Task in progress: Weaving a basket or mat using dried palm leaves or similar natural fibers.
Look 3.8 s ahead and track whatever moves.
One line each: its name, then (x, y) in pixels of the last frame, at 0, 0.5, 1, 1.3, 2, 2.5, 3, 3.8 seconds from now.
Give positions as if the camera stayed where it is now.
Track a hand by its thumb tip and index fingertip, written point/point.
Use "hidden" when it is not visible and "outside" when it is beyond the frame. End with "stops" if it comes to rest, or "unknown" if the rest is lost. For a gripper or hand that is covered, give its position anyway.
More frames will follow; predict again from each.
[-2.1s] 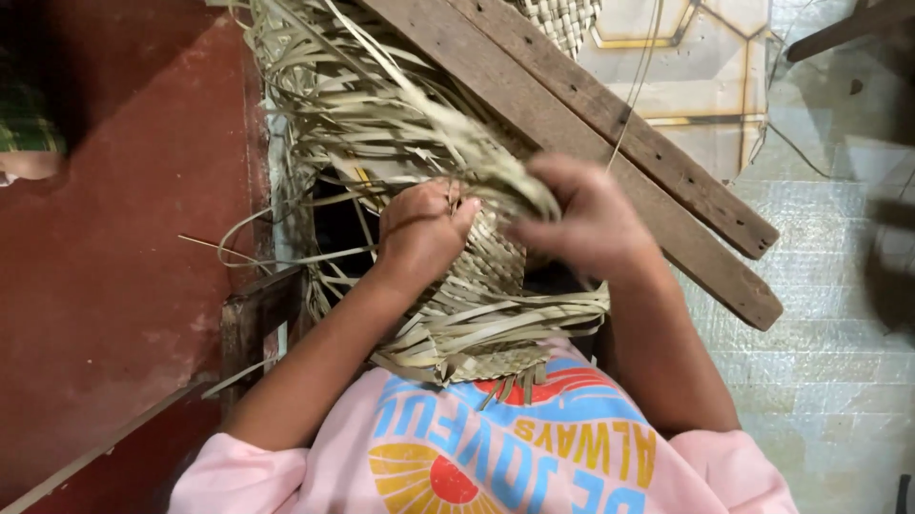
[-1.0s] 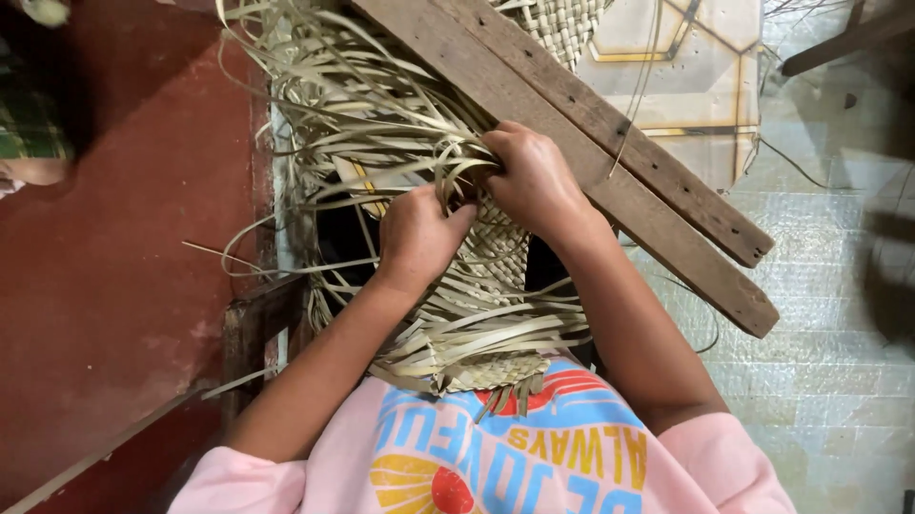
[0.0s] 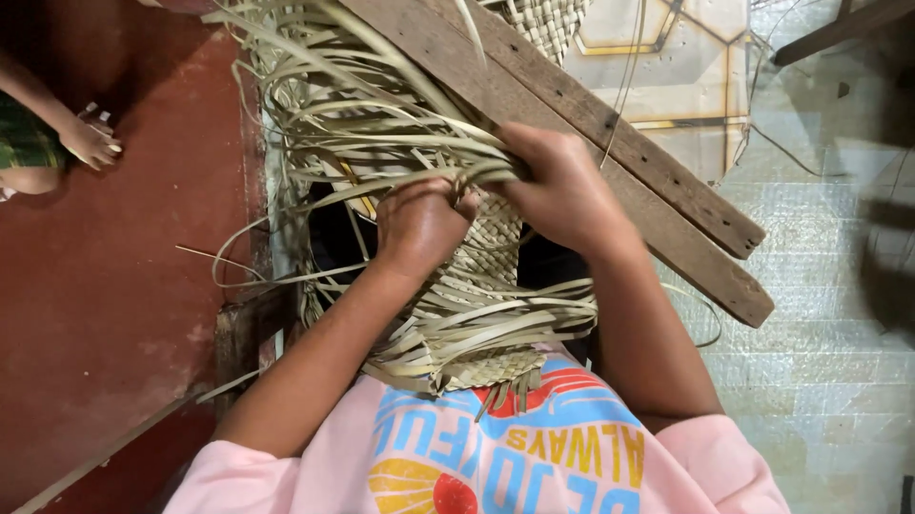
left hand: (474, 204)/(463, 216) (479, 194)/(465, 209) (473, 200)/(462, 210) (480, 201)/(466, 208) (468, 198)/(461, 187) (481, 208)/(459, 210) (477, 193)/(458, 200) (521, 163)/(503, 153)
right hand: (486, 190)/(493, 168) (516, 204)/(531, 171) (506, 225)/(509, 194) (537, 183)/(555, 136) (528, 216)/(528, 187) (533, 232)/(532, 159) (494, 236)/(486, 216) (499, 215)/(498, 171)

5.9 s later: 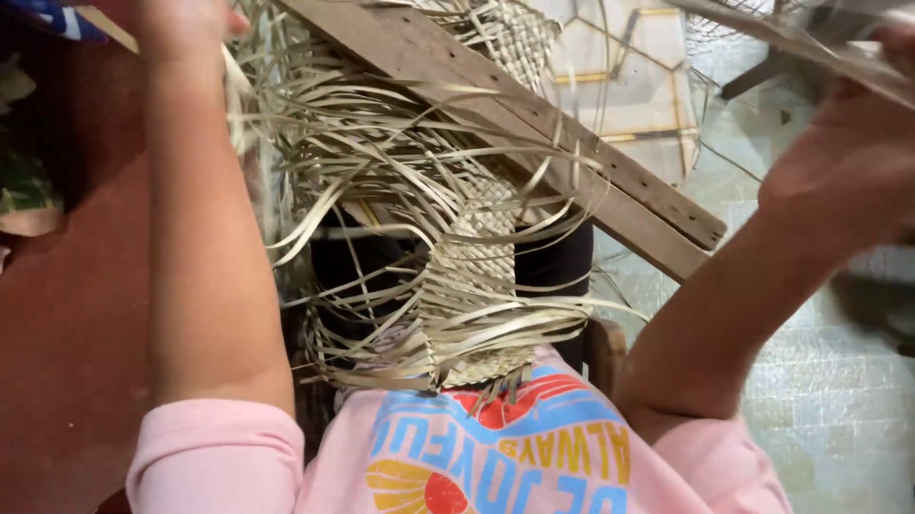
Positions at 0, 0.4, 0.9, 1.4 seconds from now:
partly woven palm leaf mat: (472, 260) (480, 245) (476, 251) (489, 241)
left hand: (300, 30)/outside (450, 175)/(479, 166) (460, 217)/(472, 191) (500, 275)/(503, 210)
right hand: (791, 35)/(812, 27) (525, 187)/(562, 88) (486, 233)/(495, 221) (680, 269)/(685, 269)

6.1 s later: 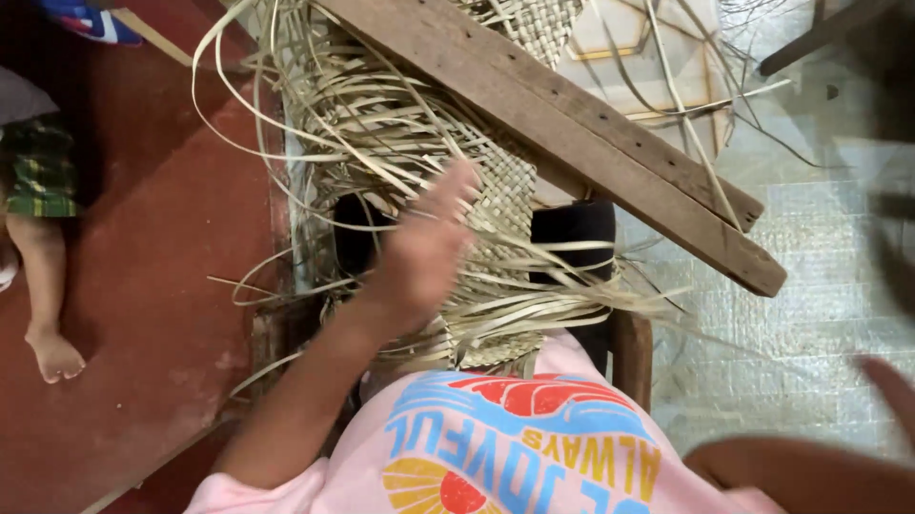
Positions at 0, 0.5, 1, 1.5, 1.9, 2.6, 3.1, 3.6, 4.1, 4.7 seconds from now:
partly woven palm leaf mat: (489, 236) (491, 220) (497, 215) (494, 213) (476, 228) (517, 226) (501, 217) (484, 231) (496, 231) (500, 227)
left hand: (465, 233)/(482, 218) (470, 238)/(488, 226) (507, 245)/(511, 206) (523, 267)/(535, 227) (436, 239)/(445, 227) (514, 200)/(520, 212) (552, 295)/(566, 272) (462, 256)/(448, 245) (476, 264)/(467, 248) (469, 263)/(477, 250)
right hand: (724, 303)/(691, 246) (462, 168)/(466, 150) (540, 210)/(548, 208) (750, 198)/(744, 199) (507, 199)/(515, 183) (645, 167)/(642, 164) (582, 185)/(566, 174) (515, 197)/(509, 190) (493, 179)/(484, 167) (489, 169)/(483, 172)

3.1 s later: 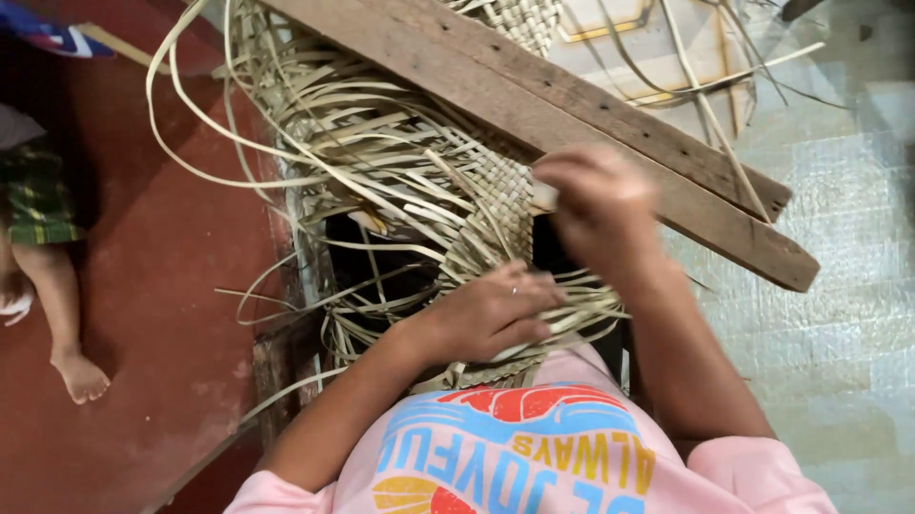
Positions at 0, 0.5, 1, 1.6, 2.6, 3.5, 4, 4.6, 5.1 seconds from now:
partly woven palm leaf mat: (489, 240) (473, 252) (486, 254) (490, 248) (495, 235) (488, 229) (474, 240) (475, 250) (480, 249)
left hand: (548, 328)/(563, 298) (452, 280)/(437, 268) (466, 293)/(455, 275) (459, 290)/(468, 273) (471, 260)/(505, 235) (511, 224)/(511, 246) (401, 325)/(420, 344) (471, 343)/(484, 340) (148, 331)/(162, 323)
right hand: (577, 195)/(559, 186) (505, 213)/(497, 207) (478, 196)/(468, 183) (472, 187)/(467, 188) (463, 187)/(468, 181) (408, 434)/(379, 399) (494, 323)/(477, 345) (528, 242)/(522, 253) (765, 59)/(712, 52)

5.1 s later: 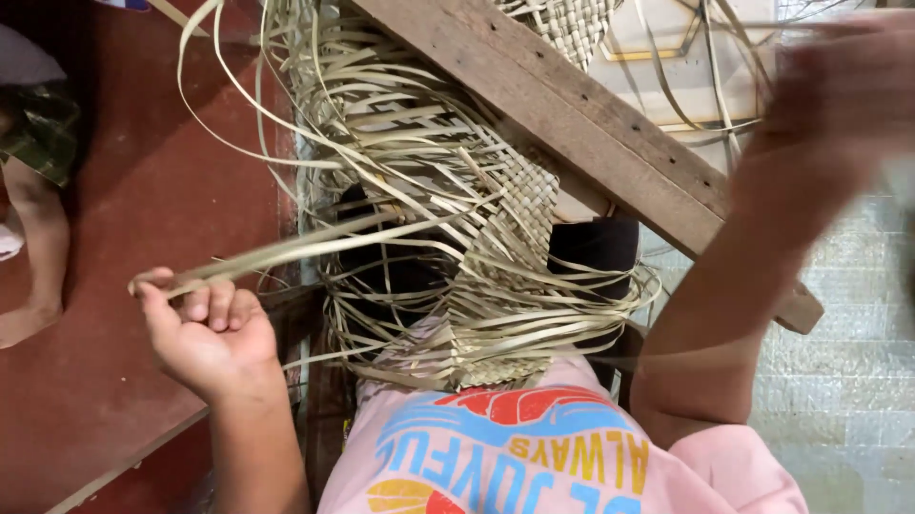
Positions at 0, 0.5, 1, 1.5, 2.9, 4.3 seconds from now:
partly woven palm leaf mat: (508, 246) (501, 243) (479, 250) (493, 246) (490, 251) (463, 246)
left hand: (156, 283)/(171, 277) (260, 323)/(234, 320) (379, 338)/(401, 333) (293, 277)/(298, 275) (444, 275)/(444, 265) (419, 228)/(424, 242)
right hand: (818, 97)/(765, 84) (532, 172)/(532, 160) (441, 249)/(411, 234) (490, 198)/(486, 191) (469, 207)/(473, 204) (517, 145)/(522, 120)

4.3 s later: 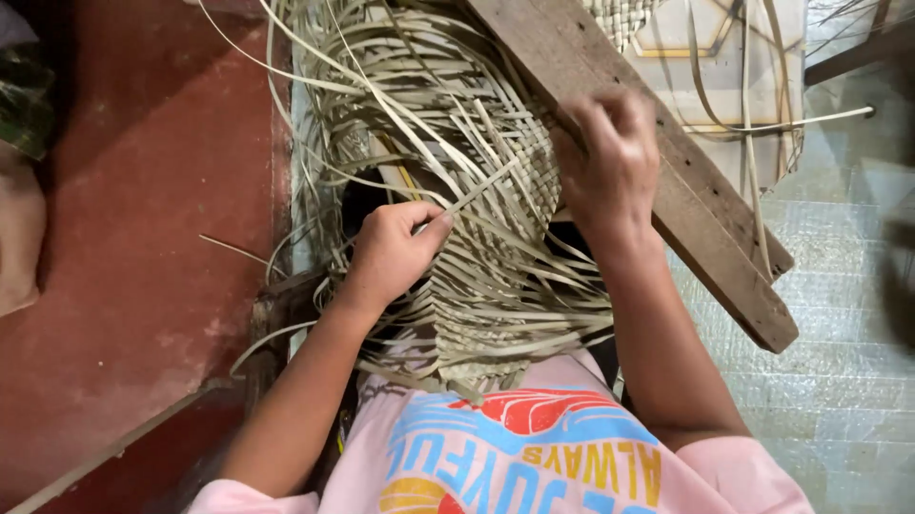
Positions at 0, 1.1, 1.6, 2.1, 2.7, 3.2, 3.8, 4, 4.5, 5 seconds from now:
partly woven palm leaf mat: (493, 240) (486, 262) (492, 261) (491, 259) (495, 253) (496, 254) (501, 274) (502, 275) (499, 267) (500, 268)
left hand: (449, 219)/(453, 234) (443, 238)/(440, 227) (447, 243)/(434, 244) (450, 237)/(439, 233) (450, 215)/(437, 229) (447, 231)/(440, 249) (462, 237)/(456, 253) stops
right hand: (553, 138)/(563, 112) (489, 214)/(501, 231) (489, 189)/(488, 205) (469, 209)/(482, 217) (488, 175)/(499, 196) (522, 157)/(520, 170) (531, 182)/(520, 164) (523, 205)/(506, 197) (495, 197)/(482, 179) (494, 162)/(496, 157)

